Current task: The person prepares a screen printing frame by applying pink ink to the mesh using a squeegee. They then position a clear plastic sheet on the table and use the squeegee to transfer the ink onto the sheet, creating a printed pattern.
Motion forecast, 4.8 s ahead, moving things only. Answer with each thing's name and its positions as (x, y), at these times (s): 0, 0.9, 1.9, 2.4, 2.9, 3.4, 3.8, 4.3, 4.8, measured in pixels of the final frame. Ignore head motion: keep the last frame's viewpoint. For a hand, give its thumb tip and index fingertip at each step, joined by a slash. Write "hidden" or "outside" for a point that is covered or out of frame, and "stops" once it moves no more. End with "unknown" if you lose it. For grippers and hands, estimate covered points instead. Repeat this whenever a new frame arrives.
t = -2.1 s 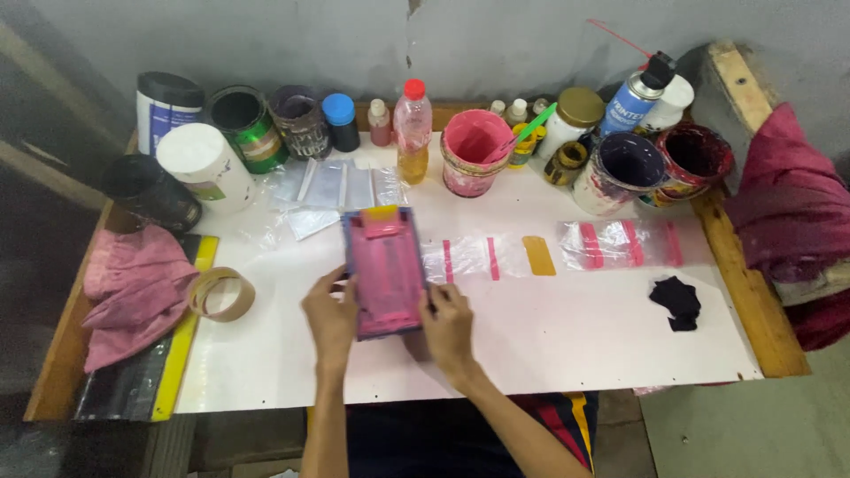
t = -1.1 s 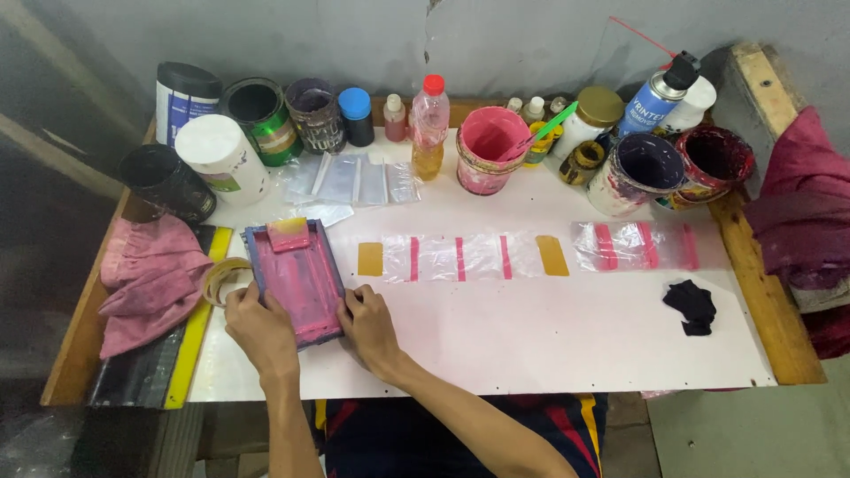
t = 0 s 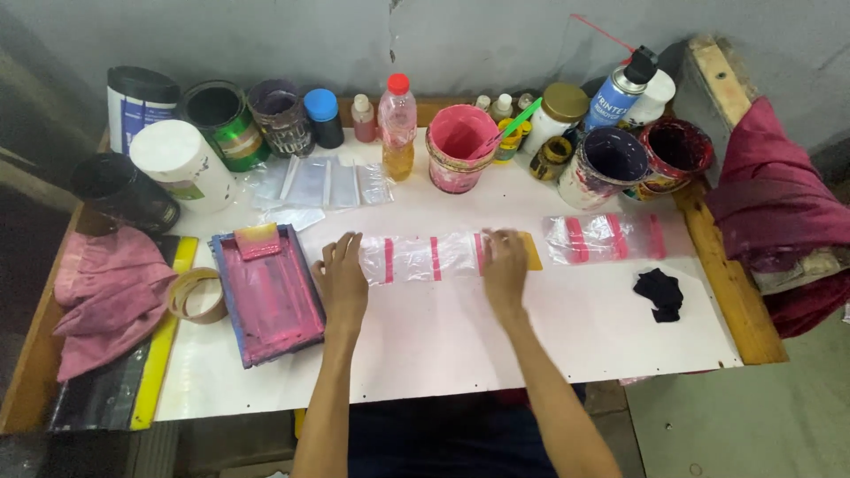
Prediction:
plastic strip with pink printed stripes: (433, 258) (443, 254) (582, 249) (620, 237) (619, 235) (621, 233) (608, 234) stops
left hand: (353, 269)/(358, 239) (361, 249)/(364, 246) (494, 254)/(503, 247) (548, 240)/(550, 226) (551, 241)/(551, 226) (518, 210)/(516, 198) (391, 219)/(391, 212) (367, 202)/(367, 196) (359, 197)/(356, 192)
right hand: (488, 238)/(484, 234) (505, 239)/(505, 236) (657, 243)/(651, 242) (696, 229)/(681, 218) (686, 226)/(678, 214) (655, 237)/(655, 225) (512, 253)/(507, 244) (458, 277)/(449, 266) (461, 279)/(453, 267)

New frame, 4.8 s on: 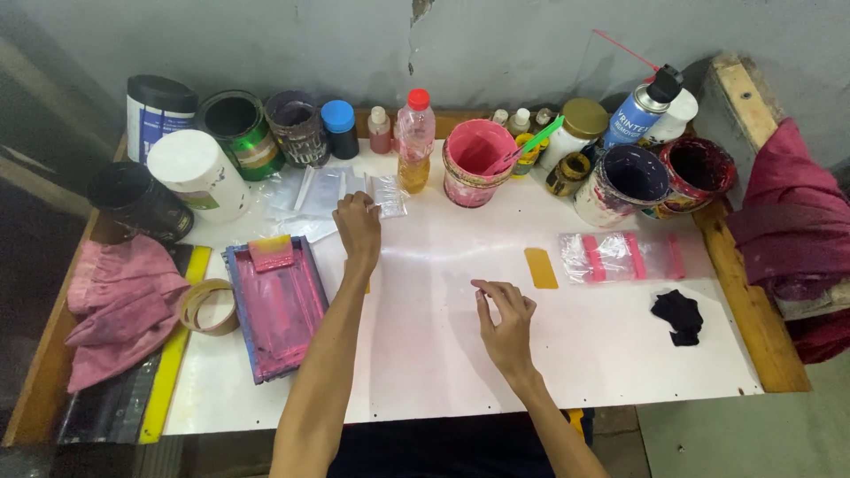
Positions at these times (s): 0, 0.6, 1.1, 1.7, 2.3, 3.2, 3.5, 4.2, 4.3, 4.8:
clear plastic strip: hidden (360, 192) (351, 192) (358, 191) (352, 192) (355, 172) (384, 201) (377, 211) (400, 207) (456, 258)
left hand: (375, 208)/(372, 203) (362, 197)/(362, 197) (359, 189)/(359, 190) (366, 194)/(364, 190) (333, 182)/(334, 184) (353, 176)/(354, 167) (391, 210)/(395, 202) (366, 217)/(338, 206) (364, 216)/(336, 200) (356, 220)/(387, 224)
right hand: (479, 296)/(472, 283) (478, 293)/(472, 281) (447, 281)/(441, 271) (377, 195)/(378, 191) (390, 200)/(393, 196) (386, 214)/(376, 197) (421, 194)/(404, 187) (417, 202)/(414, 197) (436, 207)/(434, 200) (518, 260)/(510, 243)

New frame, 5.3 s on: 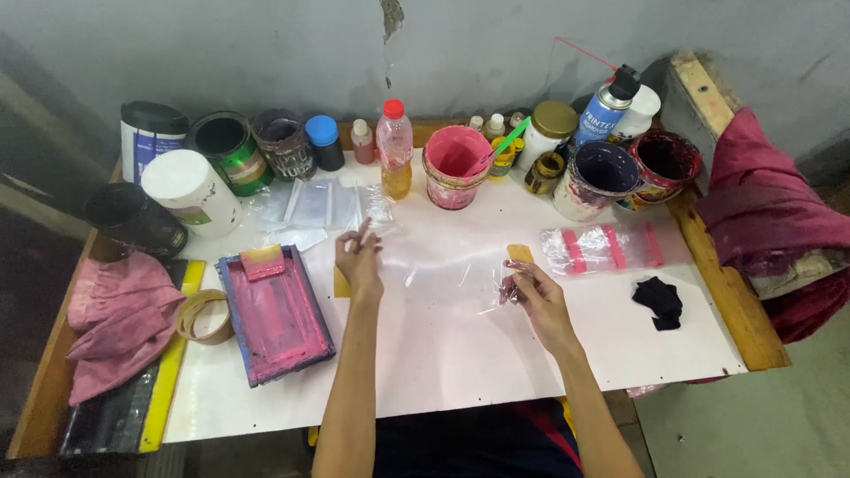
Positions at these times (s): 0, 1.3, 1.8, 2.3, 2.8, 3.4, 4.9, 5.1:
clear plastic strip: (445, 279) (445, 272) (452, 272) (476, 280) (448, 263) (441, 271) stops
left hand: (375, 238)/(359, 235) (323, 206)/(323, 199) (398, 224)/(398, 210) (440, 290)/(436, 280) (386, 264)/(373, 249) (374, 276)/(367, 268) (348, 269)/(344, 255) (354, 265)/(359, 257)
right hand: (516, 277)/(508, 263) (530, 275)/(521, 259) (521, 273)/(513, 258) (551, 253)/(540, 239) (519, 265)/(525, 248) (510, 261)/(509, 252) (505, 265)/(504, 252) (505, 265)/(505, 252)

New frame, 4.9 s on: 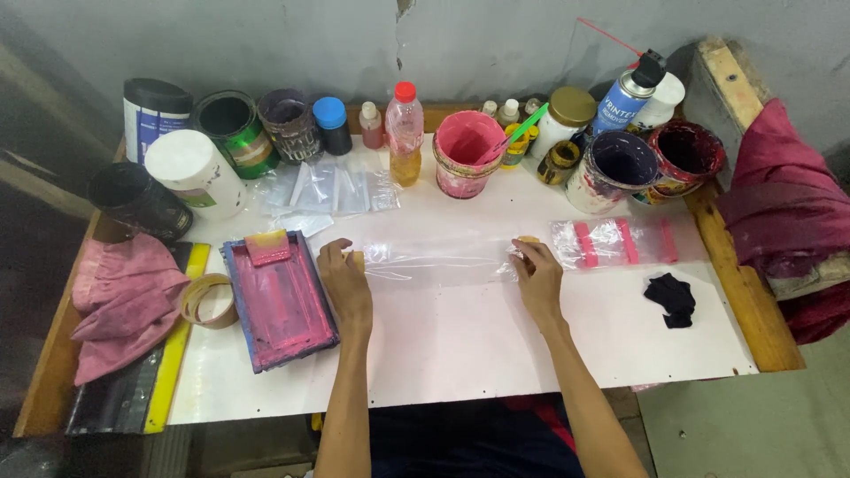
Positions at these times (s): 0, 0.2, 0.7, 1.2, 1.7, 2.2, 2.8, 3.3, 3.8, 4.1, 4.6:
left hand: (352, 257)/(348, 243) (359, 254)/(363, 245) (385, 272)/(374, 248) (382, 271)/(372, 247) (369, 253)/(373, 246) (372, 249)/(371, 235) (373, 249)/(376, 247) (368, 247)/(368, 237) (407, 263)/(399, 242) (411, 273)/(394, 244) (386, 263)/(373, 241)
right hand: (513, 258)/(512, 244) (512, 257)/(513, 244) (512, 257)/(514, 241) (513, 257)/(516, 242) (512, 242)/(512, 231) (514, 239)/(514, 235) (511, 239)/(513, 237) (515, 240)/(514, 231) (505, 261)/(498, 243) (504, 267)/(502, 245) (479, 270)/(480, 242)

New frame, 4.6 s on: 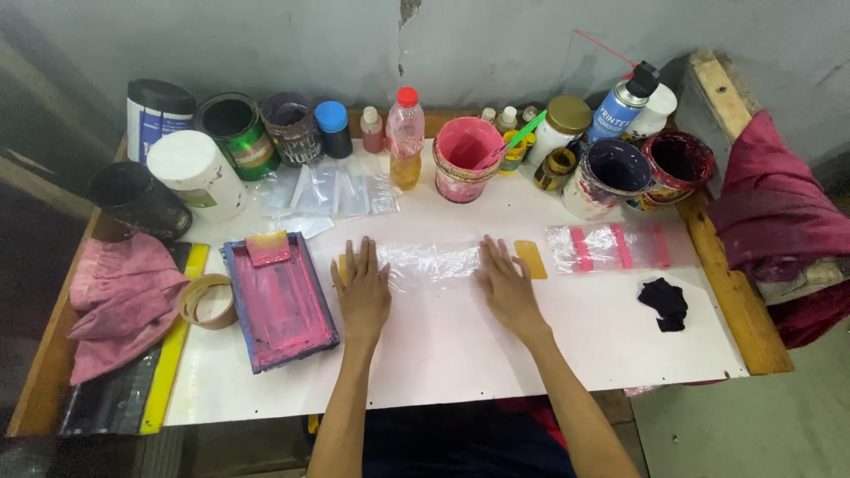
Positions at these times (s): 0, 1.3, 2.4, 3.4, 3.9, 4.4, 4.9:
pink-inked screen printing frame with squeegee: (280, 300) (280, 300) (280, 300) (280, 300) (271, 299) (268, 302) (327, 285)
left hand: (386, 266)/(373, 244) (397, 270)/(382, 251) (365, 279)/(354, 255) (278, 281)/(260, 265) (241, 300)/(229, 288) (246, 305)/(231, 300) (301, 284)/(299, 279)
right hand: (478, 273)/(479, 246) (491, 262)/(497, 236) (462, 271)/(464, 246) (340, 292)/(337, 285) (488, 260)/(499, 242) (343, 301)/(342, 291) (367, 299)/(371, 292)

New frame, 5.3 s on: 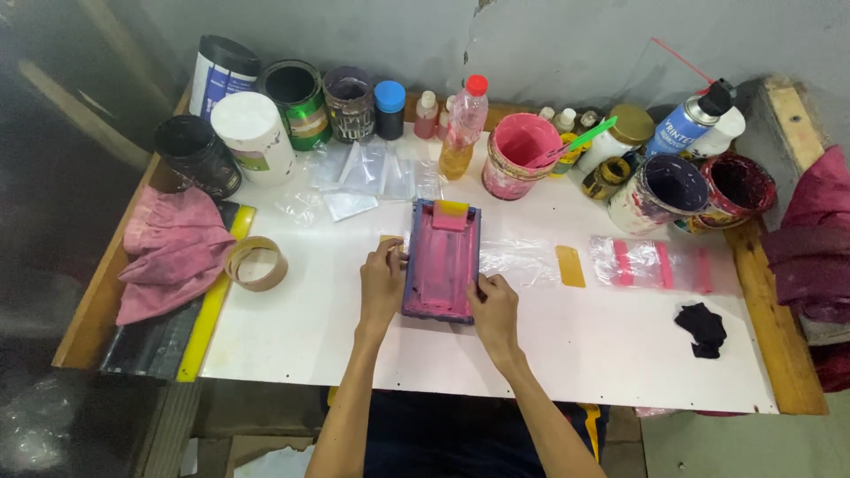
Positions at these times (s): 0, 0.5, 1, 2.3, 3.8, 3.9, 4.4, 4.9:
left hand: (395, 253)/(403, 244) (408, 269)/(404, 264) stops

